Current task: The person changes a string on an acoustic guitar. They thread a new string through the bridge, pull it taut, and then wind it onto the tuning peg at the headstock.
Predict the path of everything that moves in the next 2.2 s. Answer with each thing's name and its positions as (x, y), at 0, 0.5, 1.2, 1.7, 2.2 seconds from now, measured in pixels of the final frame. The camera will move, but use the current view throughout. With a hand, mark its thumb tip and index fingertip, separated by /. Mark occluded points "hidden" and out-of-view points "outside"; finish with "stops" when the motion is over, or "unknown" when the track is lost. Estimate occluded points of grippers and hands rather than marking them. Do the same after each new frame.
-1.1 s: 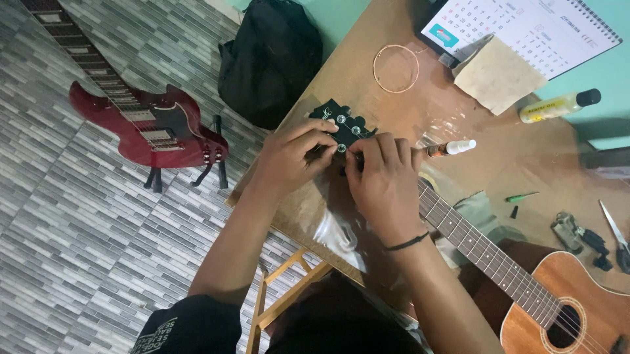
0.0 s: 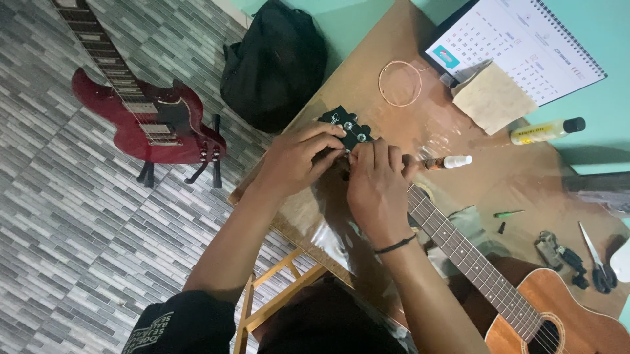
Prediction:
right hand: (351, 156)/(363, 160) (326, 207)/(330, 199) (331, 167)/(323, 182) (327, 168)/(327, 184) (337, 168)/(321, 182)

